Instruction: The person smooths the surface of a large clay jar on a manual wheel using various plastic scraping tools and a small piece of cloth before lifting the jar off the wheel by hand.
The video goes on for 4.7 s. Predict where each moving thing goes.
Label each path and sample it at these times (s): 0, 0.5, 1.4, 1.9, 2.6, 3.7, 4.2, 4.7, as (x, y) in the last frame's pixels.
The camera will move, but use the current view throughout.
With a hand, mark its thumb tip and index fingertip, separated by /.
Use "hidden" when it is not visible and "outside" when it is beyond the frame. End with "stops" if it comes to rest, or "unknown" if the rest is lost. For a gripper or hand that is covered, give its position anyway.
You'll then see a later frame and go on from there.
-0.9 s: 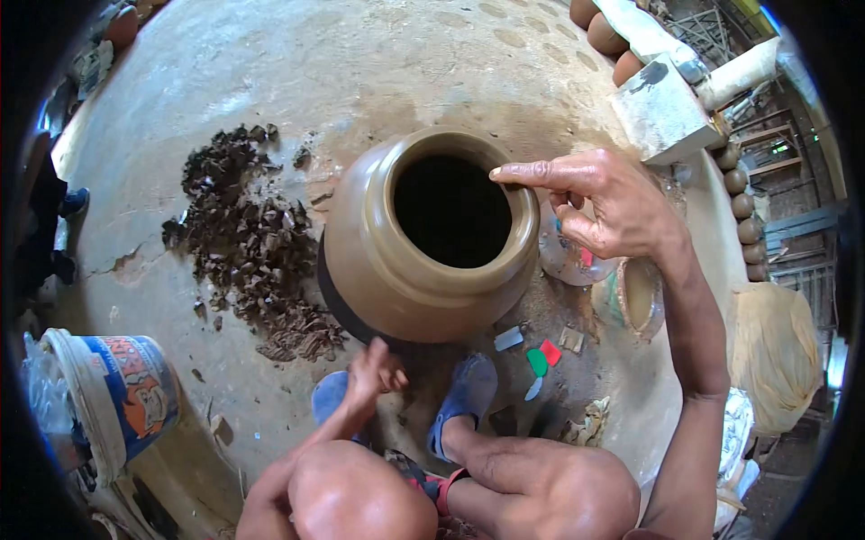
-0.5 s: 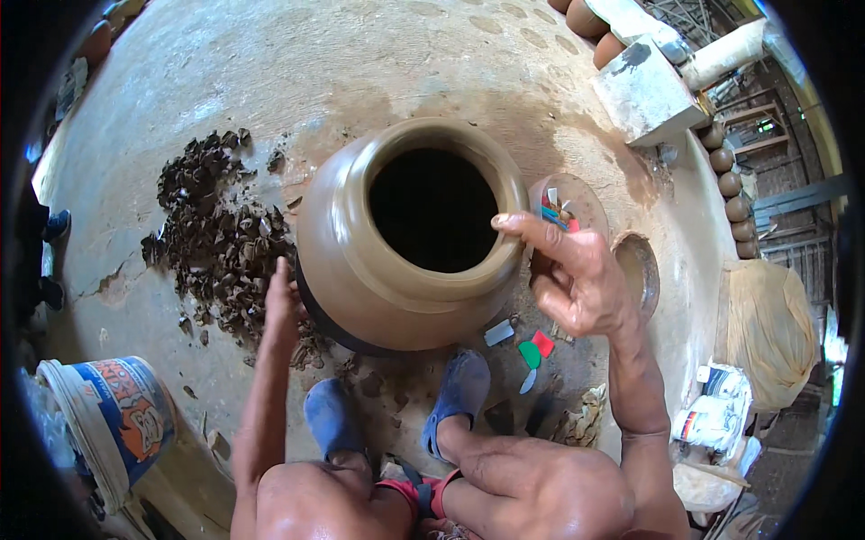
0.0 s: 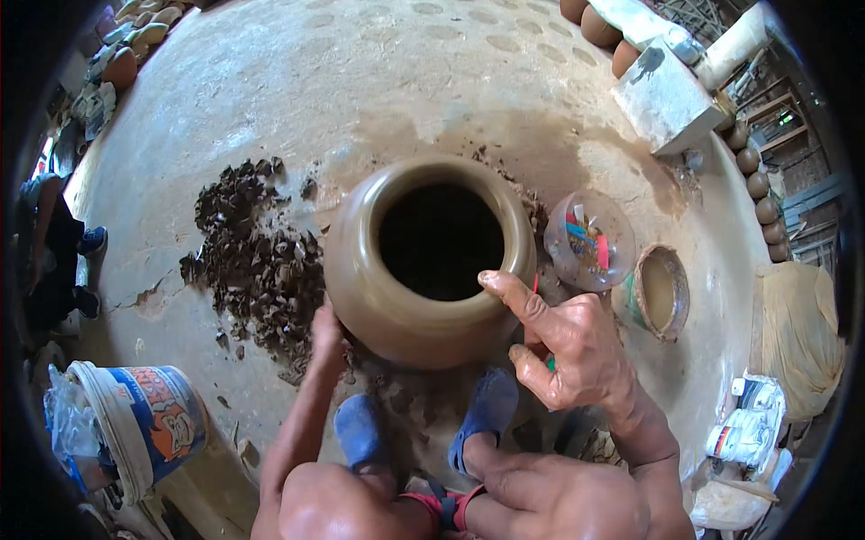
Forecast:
large brown clay jar: (430, 262) (427, 258) (433, 305) (437, 301) (419, 294) (423, 275) (418, 256) (422, 255)
black manual pottery wheel: (366, 354) (369, 357) (348, 272) (340, 230) (366, 196) (397, 167) stops
left hand: (342, 302)/(350, 307) (303, 277)/(325, 283) (300, 267)/(309, 264) (372, 359)/(374, 369) (329, 309)/(334, 324) (275, 268)/(293, 287) (304, 190)/(308, 217) (363, 171)/(316, 184)
right hand: (526, 352)/(492, 264) (537, 357)/(472, 274) (582, 288)/(507, 259) (508, 413)/(478, 313) (337, 423)/(410, 330) (604, 228)/(584, 232) (501, 164)/(488, 188) (480, 174)/(485, 185)

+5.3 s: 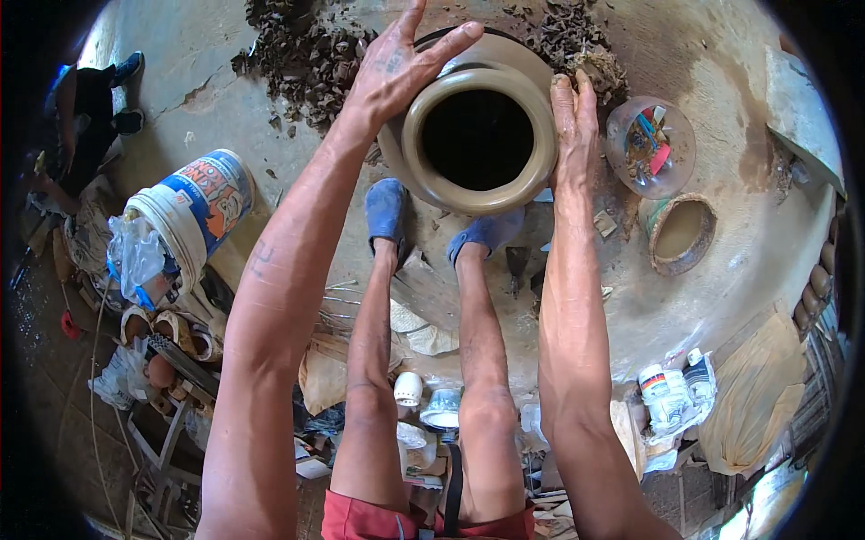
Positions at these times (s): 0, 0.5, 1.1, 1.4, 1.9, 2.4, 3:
large brown clay jar: (470, 124) (472, 125) (467, 122) (461, 133) (466, 151) (467, 156) (468, 164)
left hand: (478, 28)/outside (479, 38)/outside (351, 32)/(348, 44) (379, 61)/(414, 80) (405, 68)/(436, 88) (398, 81)/(425, 90) (396, 98)/(422, 107)
right hand: (562, 77)/(578, 73) (551, 72)/(580, 69) (616, 83)/(597, 80) (567, 85)/(524, 91) (553, 97)/(528, 101) (551, 82)/(524, 86) (538, 74)/(513, 77)

